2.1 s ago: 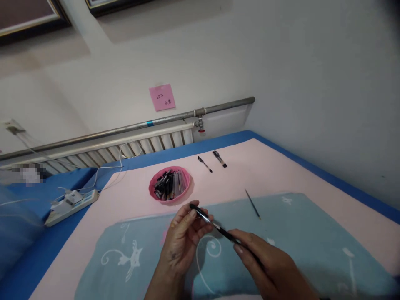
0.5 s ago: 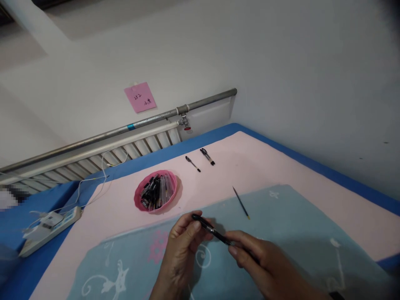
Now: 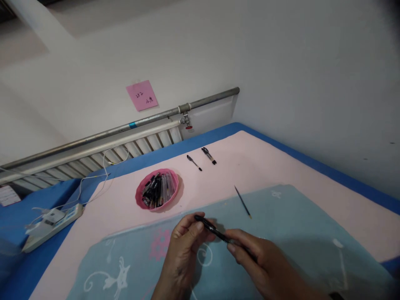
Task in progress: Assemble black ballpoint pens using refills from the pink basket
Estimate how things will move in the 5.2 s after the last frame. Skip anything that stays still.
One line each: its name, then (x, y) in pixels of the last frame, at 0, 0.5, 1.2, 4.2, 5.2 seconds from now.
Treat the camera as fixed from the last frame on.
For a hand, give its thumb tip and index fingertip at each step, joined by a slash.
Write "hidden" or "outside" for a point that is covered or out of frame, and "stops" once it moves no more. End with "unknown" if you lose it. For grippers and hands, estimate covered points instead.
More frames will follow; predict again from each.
black ballpoint pen body: (236, 244) (229, 243) (218, 245) (211, 251) (227, 237)
black and clear pen cap: (206, 223) (201, 222) (197, 227) (189, 233) (180, 228)
left hand: (202, 221)/(202, 214) (187, 201)/(198, 205) (179, 197)/(193, 208) (171, 202)/(183, 213) (171, 196)/(178, 209)
right hand: (229, 244)/(215, 234) (224, 242)/(212, 234) (214, 242)/(206, 245) (209, 252)/(203, 250) (225, 240)/(218, 231)

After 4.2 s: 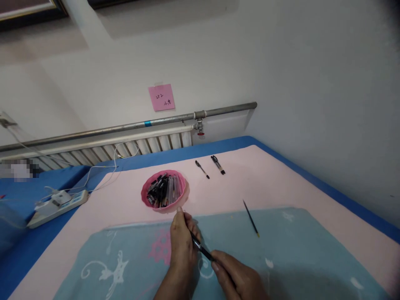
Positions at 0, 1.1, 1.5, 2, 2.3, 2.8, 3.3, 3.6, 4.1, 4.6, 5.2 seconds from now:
black ballpoint pen body: (216, 262) (234, 251) (236, 235) (238, 225) (237, 224) (223, 221) (219, 222) (214, 230) stops
black and clear pen cap: (194, 239) (184, 233) (204, 284) (214, 293) (211, 293) (206, 291) (188, 259) (182, 249) (193, 237) (196, 235) (198, 233)
left hand: (179, 204)/(189, 217) (179, 199)/(184, 213) (224, 237)/(221, 252) (229, 249)/(228, 258) (227, 249)/(223, 258) (224, 248)/(218, 256) (192, 216)/(199, 226) (173, 210)/(184, 217) (180, 219)/(189, 220) (191, 232)/(192, 224) (191, 231)/(194, 224)
right hand: (214, 264)/(207, 260) (233, 254)/(225, 243) (236, 225)/(230, 217) (236, 225)/(232, 222) (231, 224)/(234, 227) (218, 221)/(219, 226) (215, 224)/(216, 226) (206, 241)/(204, 238) (199, 249)/(197, 245) (204, 244)/(203, 242) (204, 240)/(204, 243)

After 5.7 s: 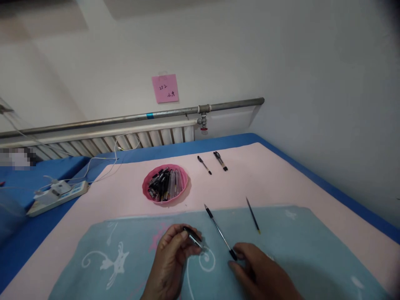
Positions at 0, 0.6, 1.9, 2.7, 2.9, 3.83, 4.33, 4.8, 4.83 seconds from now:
black ballpoint pen body: (221, 232) (206, 229) (201, 235) (201, 235) (202, 234) (221, 230) stops
black and clear pen cap: (193, 237) (194, 252) (194, 259) (195, 259) (195, 258) (209, 240) (210, 235) (209, 236) (206, 234)
left hand: (187, 228)/(192, 229) (198, 230)/(201, 227) (202, 226)/(205, 233) (204, 227)/(205, 235) (206, 228)/(208, 236) (203, 226)/(205, 219) (208, 231)/(208, 221) (210, 240)/(206, 223) (208, 238)/(204, 223)
right hand: (235, 257)/(232, 251) (228, 250)/(225, 250) (223, 252)/(221, 249) (223, 252)/(218, 256) (221, 252)/(216, 254) (217, 254)/(211, 246) (221, 247)/(216, 247) (231, 238)/(226, 236) (236, 234)/(230, 232)

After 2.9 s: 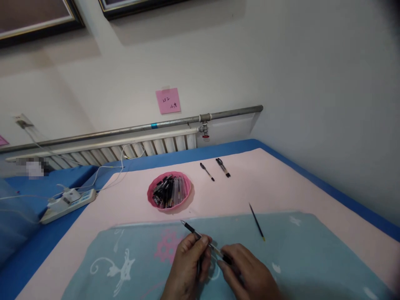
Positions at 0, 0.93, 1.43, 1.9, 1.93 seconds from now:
black ballpoint pen body: (205, 240) (223, 236) stops
black and clear pen cap: (199, 264) (211, 245) (213, 240) (211, 242) (209, 240)
left hand: (209, 233)/(211, 242) (206, 231)/(208, 225) (210, 236)/(211, 226) (212, 245)/(209, 229) (211, 244)/(207, 229)
right hand: (225, 259)/(220, 261) (220, 260)/(214, 252) (224, 252)/(219, 253) (234, 244)/(229, 242) (238, 240)/(232, 238)

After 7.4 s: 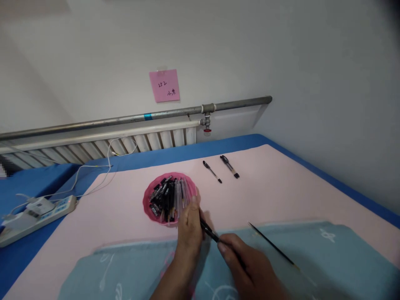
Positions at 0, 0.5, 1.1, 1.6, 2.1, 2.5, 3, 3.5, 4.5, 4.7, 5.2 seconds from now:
black ballpoint pen body: (231, 250) (231, 255) (229, 256) (227, 254) (230, 257) (229, 259) (230, 261) (237, 273) (237, 255) (243, 242) (247, 240)
black and clear pen cap: (208, 228) (206, 231) (204, 231) (202, 227) (204, 230) (202, 230) (203, 230) (208, 238) (212, 239) (215, 229) (226, 231)
right hand: (222, 243)/(215, 249) (221, 245)/(218, 256) (221, 247)/(218, 257) (219, 245)/(217, 258) (219, 248)/(219, 260) (219, 251)/(218, 261) (221, 252)/(220, 263) (229, 264)/(227, 274) (221, 249)/(218, 246) (227, 240)/(227, 244) (231, 234)/(230, 241)

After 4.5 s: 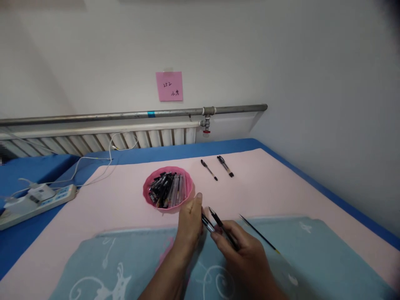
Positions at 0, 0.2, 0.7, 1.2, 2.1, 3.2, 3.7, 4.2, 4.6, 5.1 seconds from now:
black ballpoint pen body: (228, 236) (234, 227) (237, 224) (238, 221) (239, 240) (237, 235) (232, 232) (222, 235) (220, 231) (217, 234)
black and clear pen cap: (208, 223) (210, 215) (220, 217) (223, 212) (217, 207) (215, 205) (211, 208) (205, 215) (206, 217) (204, 219)
left hand: (200, 191)/(204, 213) (199, 191)/(208, 208) (217, 207)/(225, 206) (222, 210)/(227, 213) (219, 207)/(218, 207) (218, 206)/(215, 207) (203, 192)/(210, 200) (200, 191)/(204, 212) (198, 191)/(204, 212) (194, 191)/(203, 213)
right hand: (215, 231)/(213, 230) (221, 224)/(220, 228) (224, 219)/(223, 226) (226, 216)/(226, 224) (237, 236)/(237, 252) (231, 227)/(233, 245) (224, 225)/(228, 244) (216, 228)/(221, 246) (213, 225)/(220, 243) (212, 228)/(216, 246)

